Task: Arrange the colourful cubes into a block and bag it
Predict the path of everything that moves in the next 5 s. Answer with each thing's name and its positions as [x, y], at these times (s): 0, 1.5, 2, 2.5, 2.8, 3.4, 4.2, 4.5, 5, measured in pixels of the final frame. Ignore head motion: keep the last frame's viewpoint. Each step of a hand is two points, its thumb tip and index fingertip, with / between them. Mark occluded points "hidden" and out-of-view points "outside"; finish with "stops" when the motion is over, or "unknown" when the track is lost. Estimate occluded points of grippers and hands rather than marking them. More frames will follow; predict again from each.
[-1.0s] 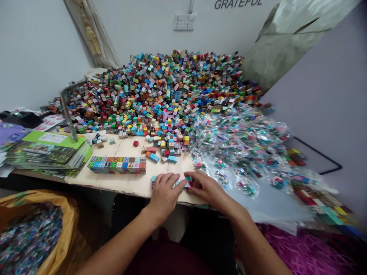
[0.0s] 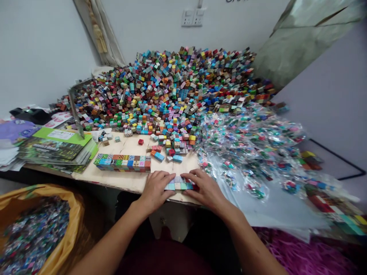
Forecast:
first row of colourful cubes: [176, 183] [159, 183] stops
light blue cube pair: [178, 158] [177, 159] [179, 182] hidden hidden hidden hidden hidden hidden
blue and orange cube strip: [158, 156] [158, 156] [158, 156] [156, 156] [178, 164] [184, 182] hidden hidden hidden
left hand: [173, 191]/[175, 175] [161, 197]/[165, 188] [175, 191]/[177, 175] [178, 192]/[180, 181] [181, 192]/[184, 181] [181, 191]/[184, 179] [182, 189]/[186, 184] stops
right hand: [185, 190]/[181, 176] [179, 166]/[175, 158] [186, 189]/[177, 176] [159, 157]/[153, 153] [182, 168]/[177, 163] [191, 187]/[186, 181] [174, 153]/[167, 151] [172, 152]/[168, 147] [175, 158]/[171, 155]

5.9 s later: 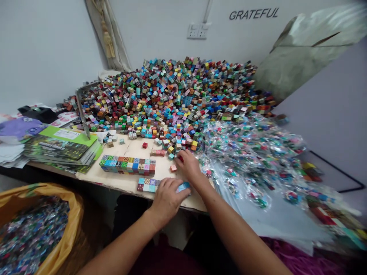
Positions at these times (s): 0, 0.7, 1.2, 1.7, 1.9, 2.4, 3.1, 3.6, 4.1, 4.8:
first row of colourful cubes: [163, 186] [164, 186] [164, 187] [166, 187] [166, 187] [167, 189] [165, 189] [170, 189] [168, 189] [148, 175]
dark red and grey cube pair: [179, 158] [195, 187] [195, 192] [194, 190] [193, 190] [194, 191] [192, 192] [194, 191] [195, 189] [180, 178]
left hand: [186, 194]/[190, 190] [186, 195]/[191, 190] [185, 197]/[190, 189] [186, 197]/[190, 188] [186, 197]/[190, 187] [137, 193]/[138, 181] [140, 195]/[140, 182] [142, 198]/[143, 183] [139, 199]/[140, 184] [107, 182]/[111, 170]
right hand: [178, 159]/[177, 158] [197, 191]/[192, 177] [195, 195]/[190, 185] [190, 196]/[186, 180] [190, 196]/[185, 180] [193, 199]/[189, 182] [189, 197]/[187, 183] [158, 195]/[157, 182] [186, 193]/[184, 176] [175, 184]/[175, 172]

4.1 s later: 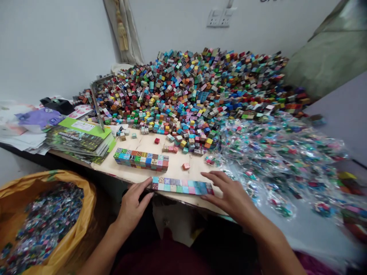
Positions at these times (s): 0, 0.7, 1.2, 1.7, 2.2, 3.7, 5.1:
first row of colourful cubes: [181, 186] [163, 170] [142, 155] stops
dark red and grey cube pair: [210, 189] [196, 177] [167, 159] [166, 159] [166, 160] [165, 158] hidden
left hand: [151, 193]/[152, 179] [123, 175]/[126, 164] [107, 159]/[114, 147] [108, 160]/[113, 149] [109, 160]/[115, 150] [112, 164]/[110, 150] [192, 194]/[195, 175]
right hand: [200, 193]/[198, 174] [190, 182]/[190, 170] [162, 162]/[165, 152] [160, 162]/[163, 153] [161, 162]/[163, 153] [179, 158]/[179, 144] [212, 190]/[209, 178]

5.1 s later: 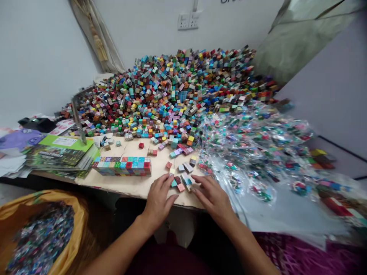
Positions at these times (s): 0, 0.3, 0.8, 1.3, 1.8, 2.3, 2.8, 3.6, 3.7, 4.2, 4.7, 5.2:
second row of colourful cubes: [175, 182] [175, 176] [175, 177] [175, 177] [174, 178] [174, 179] [177, 178] [180, 176] [180, 175] [179, 178] stops
left hand: [175, 194]/[175, 175] [174, 193]/[177, 180] [177, 193]/[179, 180] [181, 194]/[183, 181] [182, 196]/[182, 181] [181, 194]/[182, 180] [171, 184]/[177, 170] [189, 195]/[188, 179] [189, 195]/[188, 178] [184, 197]/[184, 182] [173, 186]/[179, 175] [172, 189]/[181, 177]
right hand: [192, 187]/[189, 176] [191, 186]/[186, 177] [190, 178]/[183, 174] [181, 174]/[179, 175] [166, 166]/[163, 166] [177, 165]/[176, 165] [192, 175]/[186, 166] [187, 167]/[177, 166] [188, 166]/[179, 165] [181, 169]/[173, 166] [187, 173]/[187, 175] [183, 195]/[182, 191]

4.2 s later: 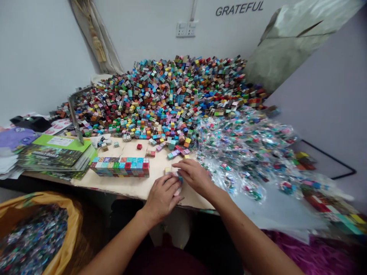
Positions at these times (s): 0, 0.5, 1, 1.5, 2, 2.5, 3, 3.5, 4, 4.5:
second row of colourful cubes: [177, 179] [175, 180] [176, 181] [176, 181] [171, 188] stops
pink and orange cube piece: [180, 187] [180, 187] [180, 193] [191, 186] [180, 186] [179, 188] [177, 190] stops
lilac and grey cube pair: hidden [186, 168] [186, 168] [186, 168] [186, 168] [186, 168] [185, 167] [189, 188] stops
left hand: [182, 197]/[182, 182] [172, 186]/[178, 175] [170, 189]/[180, 177] [181, 187]/[184, 173] [176, 193]/[181, 179] [180, 195]/[181, 182] [178, 195]/[179, 182] [178, 195]/[179, 179] [157, 196]/[158, 179] [163, 193]/[166, 182]
right hand: [179, 170]/[171, 167] [186, 173]/[185, 175] [181, 195]/[181, 191] [192, 189]/[192, 185] [181, 190]/[178, 185] [188, 182]/[183, 175] [186, 177]/[183, 166] [180, 193]/[178, 182] [185, 196]/[179, 179] [182, 196]/[177, 182]

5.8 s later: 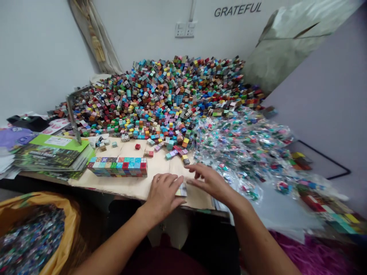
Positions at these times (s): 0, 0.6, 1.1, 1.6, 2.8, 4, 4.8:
second row of colourful cubes: [171, 189] [156, 188] stops
lilac and grey cube pair: [183, 189] [170, 190] [170, 189] hidden hidden hidden hidden
teal and purple cube strip: [171, 154] [174, 170] [176, 188] [174, 191] hidden hidden hidden
pink and purple cube cluster: hidden [177, 156] [177, 156] [177, 156] [182, 177] [190, 177] [186, 189]
left hand: [185, 201]/[185, 180] [173, 197]/[174, 182] [173, 197]/[173, 181] [176, 197]/[178, 182] stops
right hand: [186, 179]/[182, 167] [173, 172]/[171, 169] [179, 192]/[176, 180] [189, 174]/[185, 170] [193, 191]/[186, 182] [188, 183]/[188, 172] [190, 195]/[185, 185]

